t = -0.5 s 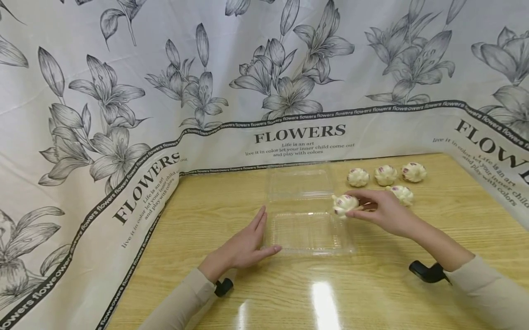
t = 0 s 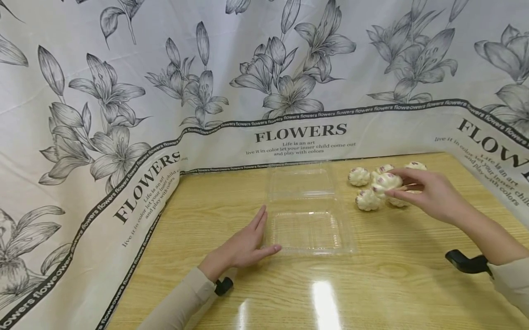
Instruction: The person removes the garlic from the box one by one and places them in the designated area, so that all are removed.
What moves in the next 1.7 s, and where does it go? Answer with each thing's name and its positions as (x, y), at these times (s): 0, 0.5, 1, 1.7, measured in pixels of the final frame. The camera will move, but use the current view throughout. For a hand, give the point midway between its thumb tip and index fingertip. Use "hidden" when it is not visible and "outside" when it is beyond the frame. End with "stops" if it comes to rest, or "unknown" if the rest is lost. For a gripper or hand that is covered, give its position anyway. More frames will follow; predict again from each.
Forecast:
white garlic bulb: (387, 183) (415, 178) (428, 182) (433, 191)
right hand: (399, 184) (427, 177) (438, 179) (445, 186)

